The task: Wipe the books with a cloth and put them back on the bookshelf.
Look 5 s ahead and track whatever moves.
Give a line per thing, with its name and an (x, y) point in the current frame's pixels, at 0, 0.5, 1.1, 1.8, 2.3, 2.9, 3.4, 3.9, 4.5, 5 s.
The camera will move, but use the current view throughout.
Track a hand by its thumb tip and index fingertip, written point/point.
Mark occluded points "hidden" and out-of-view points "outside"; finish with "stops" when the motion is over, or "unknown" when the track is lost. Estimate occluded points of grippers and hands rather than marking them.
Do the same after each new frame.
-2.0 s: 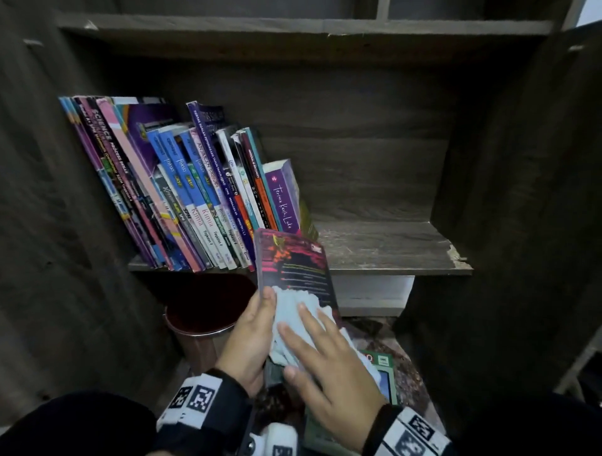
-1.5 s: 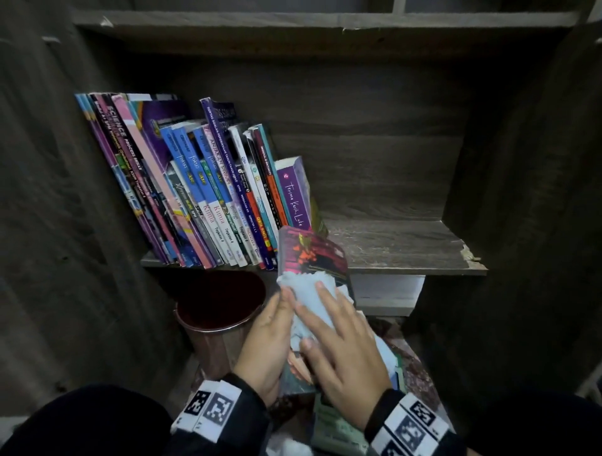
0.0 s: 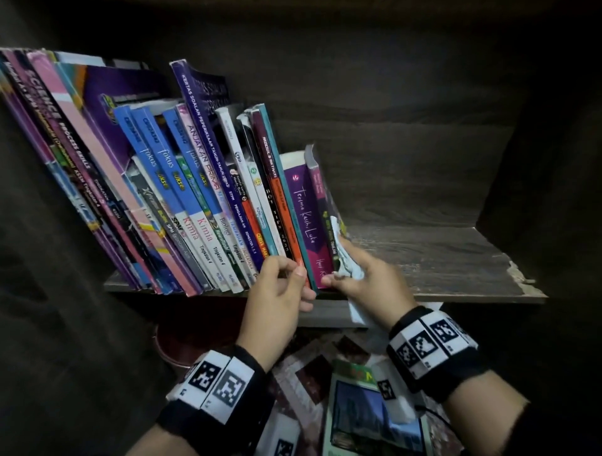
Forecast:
light blue cloth: (348, 267) (379, 279) (357, 271) (363, 359) (366, 416) (418, 424) (459, 363) (457, 328) (425, 342) (383, 365)
green OMG 7.0 Bahasa Melayu book: (374, 421) (374, 421) (374, 421) (374, 421) (383, 435) (397, 430) outside (530, 447) (521, 454) (476, 400)
left hand: (299, 264)/(302, 270) (302, 279)/(303, 275) (296, 285)/(301, 279) (320, 404)/(315, 405) (351, 448)/(335, 423) (372, 410)/(373, 387) (391, 423)/(414, 390) (380, 409)/(382, 365) (381, 429)/(394, 386) (360, 376)/(372, 355)
right hand: (318, 278)/(330, 233) (368, 238)/(369, 234) (351, 220)/(346, 234) unknown

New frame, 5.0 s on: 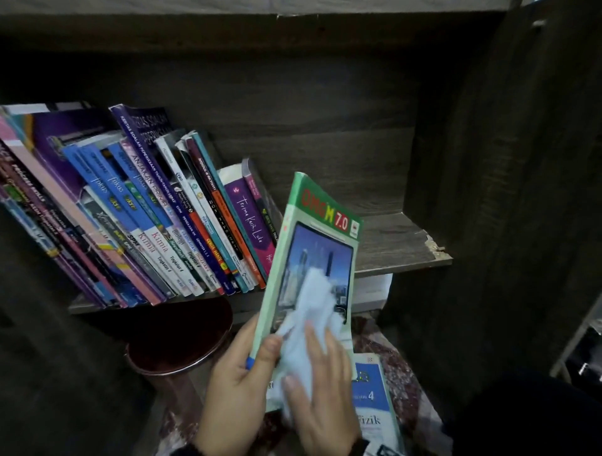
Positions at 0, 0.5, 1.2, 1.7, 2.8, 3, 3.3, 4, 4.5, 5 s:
light blue cloth: (309, 320) (366, 290) (377, 329) (405, 286) (282, 325) (349, 260) (307, 322) (368, 303) (436, 326) (385, 229)
green OMG 7.0 Bahasa Melayu book: (309, 296) (319, 305) (353, 307) (301, 319) (296, 332) (298, 344) (270, 312) (286, 303) (352, 269) (364, 163)
left hand: (288, 328)/(291, 309) (290, 346)/(293, 319) (315, 362)/(316, 304) (256, 332)/(258, 314) (260, 334)/(279, 315) (278, 339)/(292, 321) (241, 323)/(255, 301) (238, 315)/(258, 299) (282, 274)/(286, 260) (242, 259)/(240, 245)
right hand: (282, 387)/(301, 326) (351, 292)/(365, 270) (335, 321)/(336, 303) (366, 301)/(370, 268) (263, 391)/(262, 333) (325, 292)/(341, 258) (284, 375)/(296, 327) (339, 300)/(346, 285) (387, 329)/(389, 295) (360, 215)/(369, 208)

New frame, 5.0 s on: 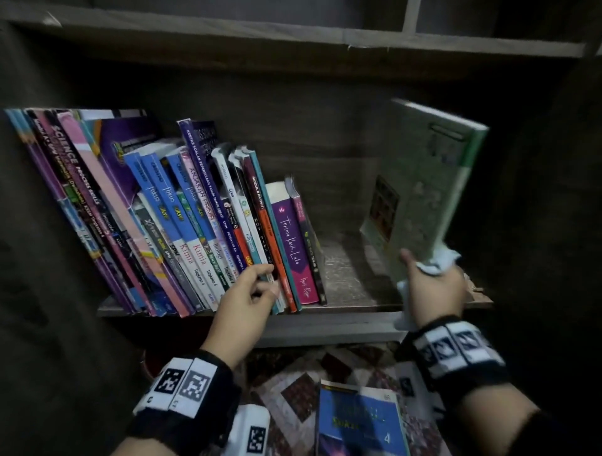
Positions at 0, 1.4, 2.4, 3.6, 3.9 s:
light blue cloth: (431, 266) (338, 289) (383, 390) (375, 434) (437, 396)
green OMG 7.0 Bahasa Melayu book: (419, 197) (317, 224) (311, 231) stops
blue and white Fokus Fizik book: (362, 428) (362, 428) (362, 428) (374, 428) (417, 441)
left hand: (279, 281)/(279, 267) (276, 291)/(278, 269) (312, 380)/(314, 377) (361, 430)/(356, 412) (389, 440)/(388, 402)
right hand: (405, 249)/(415, 242) (328, 212)/(328, 239) (373, 381)/(375, 392) outside/(378, 429) (421, 410)/(431, 395)

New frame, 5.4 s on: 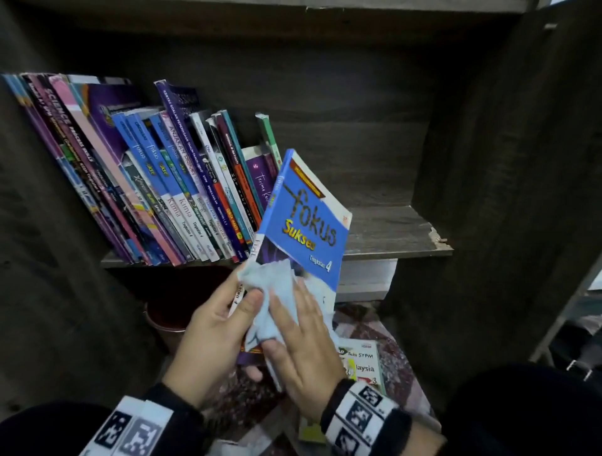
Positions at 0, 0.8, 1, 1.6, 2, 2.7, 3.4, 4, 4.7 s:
light blue cloth: (273, 296) (311, 337) (340, 344) (395, 263) (358, 268) (296, 285) (302, 278) (385, 352) (430, 232)
blue and white Fokus Fizik book: (296, 259) (332, 265) (343, 262) (319, 282) (303, 264) (318, 286) (309, 288) (311, 257) (403, 173)
left hand: (265, 295)/(268, 257) (313, 339)/(316, 287) (337, 366)/(335, 304) (296, 319)/(285, 293) (273, 292)/(276, 266) (279, 295)/(294, 283) (275, 301)/(291, 278) (259, 267)/(266, 245) (281, 247)/(274, 220)
right hand: (266, 337)/(267, 288) (313, 276)/(326, 259) (332, 264)/(342, 249) (357, 276)/(369, 240) (319, 303)/(357, 258) (277, 332)/(274, 283) (297, 315)/(297, 274) (360, 306)/(331, 302) (397, 221)/(410, 207)

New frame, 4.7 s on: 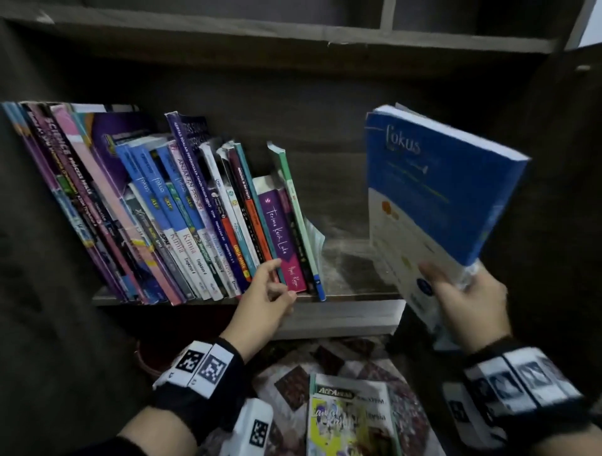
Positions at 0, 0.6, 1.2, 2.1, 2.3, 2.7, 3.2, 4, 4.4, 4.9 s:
light blue cloth: (461, 280) (332, 256) (332, 257) (351, 442) (349, 446) (362, 417) (335, 366) (364, 378) (373, 436) (396, 323)
blue and white Fokus Fizik book: (433, 216) (307, 221) (313, 221) (310, 229) stops
small yellow and white cartoon book: (339, 433) (339, 433) (339, 433) (339, 433) (340, 428) (356, 406) (374, 372) (415, 400) (393, 352) (343, 346)
left hand: (292, 288)/(284, 258) (293, 298)/(284, 259) (286, 301)/(288, 278) (312, 446)/(310, 442) outside/(303, 443) (344, 418)/(342, 402) (324, 331)/(341, 328) (355, 395)/(363, 358) (328, 354)/(321, 308) (308, 353)/(301, 318)
right hand: (422, 266)/(437, 251) (325, 238)/(319, 236) (319, 241)/(317, 244) (353, 450)/(358, 437) outside/(349, 438) (343, 421)/(352, 411) (318, 423)/(315, 363) (366, 327)/(361, 316) (357, 377)/(339, 333) (359, 339)/(378, 300)

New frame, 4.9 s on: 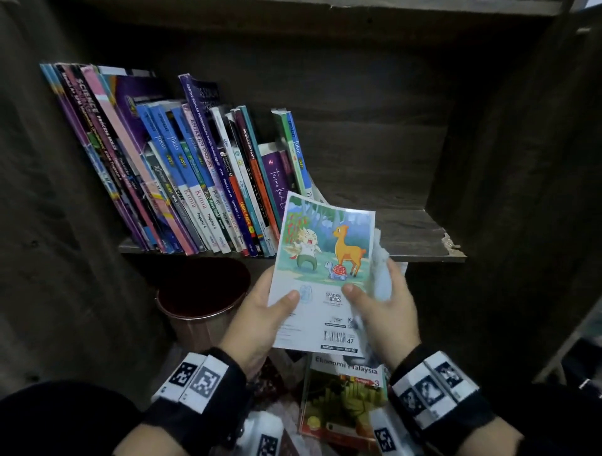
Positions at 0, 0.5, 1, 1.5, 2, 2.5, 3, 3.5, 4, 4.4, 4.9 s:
light blue cloth: (381, 273) (364, 266) (365, 270) (367, 360) (413, 242) (336, 245) (331, 240) (360, 279) (360, 359) (359, 387) (364, 373)
small yellow and white cartoon book: (324, 275) (338, 312) (338, 319) (325, 266) (409, 179) (319, 202) stops
Ace Ahead Ekonomi Malaysia textbook: (343, 395) (343, 395) (343, 395) (343, 395) (343, 395) (343, 395) (343, 395) (343, 395) (343, 395) (341, 376) (358, 356)
left hand: (301, 292)/(297, 266) (313, 304)/(329, 292) (319, 310)/(336, 301) (284, 267)/(299, 252) (310, 251)/(311, 256) (322, 246)/(313, 258) (320, 246)/(313, 257) (313, 281)/(303, 297) (305, 363)/(301, 371) (319, 391)/(314, 384) (346, 373)/(344, 355)
right hand: (346, 285)/(367, 253) (342, 288)/(347, 255) (340, 292)/(353, 255) (343, 310)/(330, 307) (400, 199)/(404, 196) (323, 209)/(319, 211) (320, 199)/(315, 206) (347, 253)/(341, 261) (345, 363)/(363, 357) (352, 407)/(364, 380) (342, 383)/(352, 377)

